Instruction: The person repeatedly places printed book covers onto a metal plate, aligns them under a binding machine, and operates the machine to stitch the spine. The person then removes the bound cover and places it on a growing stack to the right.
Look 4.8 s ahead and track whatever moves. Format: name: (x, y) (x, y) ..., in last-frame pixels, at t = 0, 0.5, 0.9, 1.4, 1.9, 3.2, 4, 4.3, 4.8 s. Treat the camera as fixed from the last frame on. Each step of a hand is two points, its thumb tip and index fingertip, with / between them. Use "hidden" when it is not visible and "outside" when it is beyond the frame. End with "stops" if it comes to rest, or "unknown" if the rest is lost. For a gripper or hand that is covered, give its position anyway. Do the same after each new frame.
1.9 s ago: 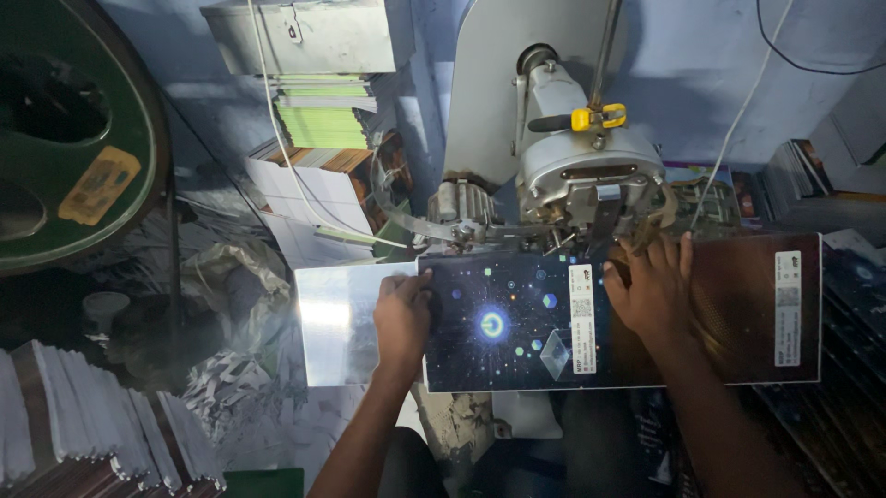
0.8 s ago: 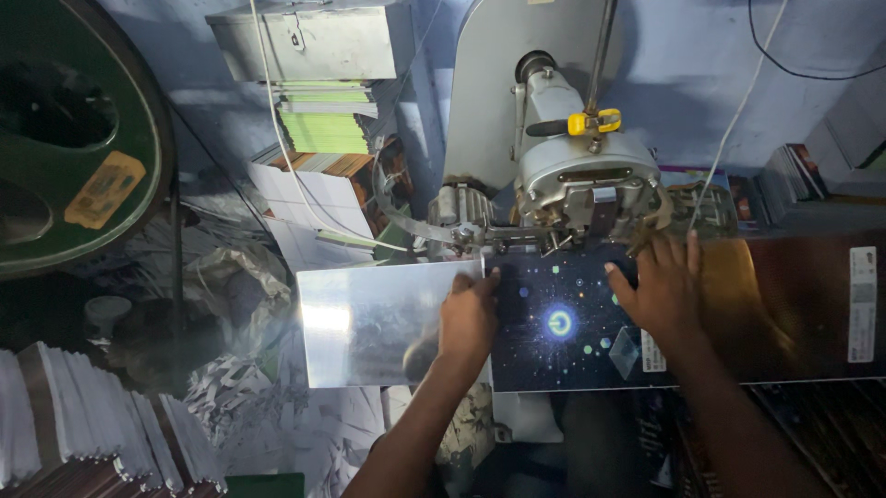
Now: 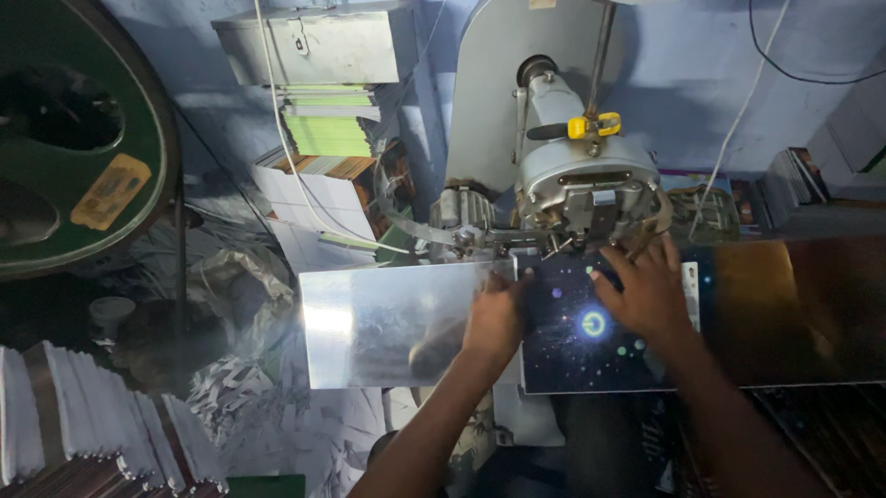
printed booklet with blue and brown cover: (717, 317) (743, 317) (744, 315) (754, 318) (826, 324) outside outside outside hidden
left hand: (517, 307)/(530, 272) (529, 311)/(547, 275) (529, 314)/(547, 278) (531, 324)/(550, 278) (531, 337)/(541, 275) (532, 340)/(543, 280) (536, 339)/(540, 292) (514, 322)/(511, 314) (404, 332)/(407, 323)
right hand: (593, 280)/(602, 248) (617, 276)/(629, 245) (622, 278)/(631, 252) (735, 296)/(707, 246) (817, 302)/(807, 265) outside (762, 324)/(768, 289) (625, 321)/(618, 292) (452, 320)/(434, 293)

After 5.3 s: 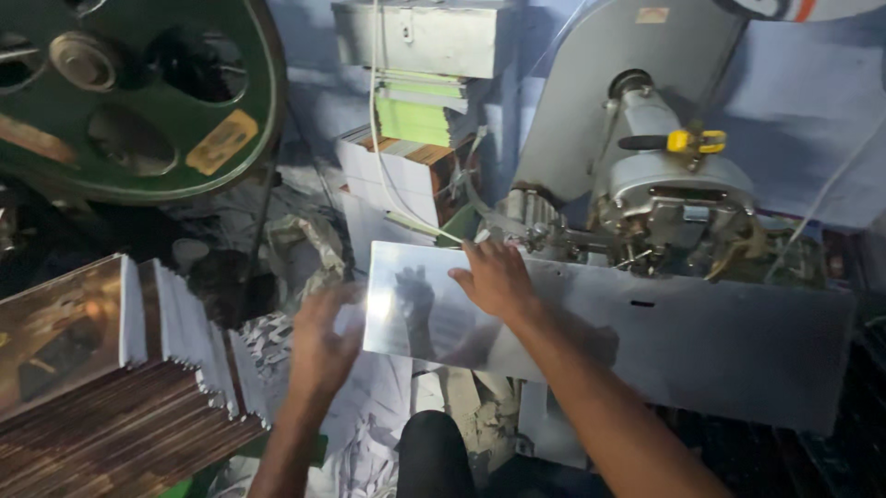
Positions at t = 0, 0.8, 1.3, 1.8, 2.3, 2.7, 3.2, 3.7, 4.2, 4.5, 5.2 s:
printed booklet with blue and brown cover: (39, 339) outside outside outside (65, 393) (100, 378) (126, 370) (124, 370) (116, 375) (155, 378) (252, 345)
left hand: (357, 314)/(358, 294) (162, 367)/(85, 339) (143, 365)/(118, 350) (228, 370)/(204, 348) (331, 381)/(301, 347) (280, 307)/(272, 290) (273, 272)/(257, 258) (258, 273)/(241, 266) (253, 272)/(237, 268) (296, 272)/(278, 254) (202, 275)/(175, 296)
right hand: (452, 274)/(465, 241) (452, 278)/(469, 251) (452, 281)/(467, 253) (432, 280)/(437, 259) (311, 331)/(304, 330) (333, 324)/(326, 301) (347, 320)/(341, 293) (342, 323)/(341, 295) (342, 354)/(340, 350) (382, 352)/(375, 339) (466, 335)/(454, 330)

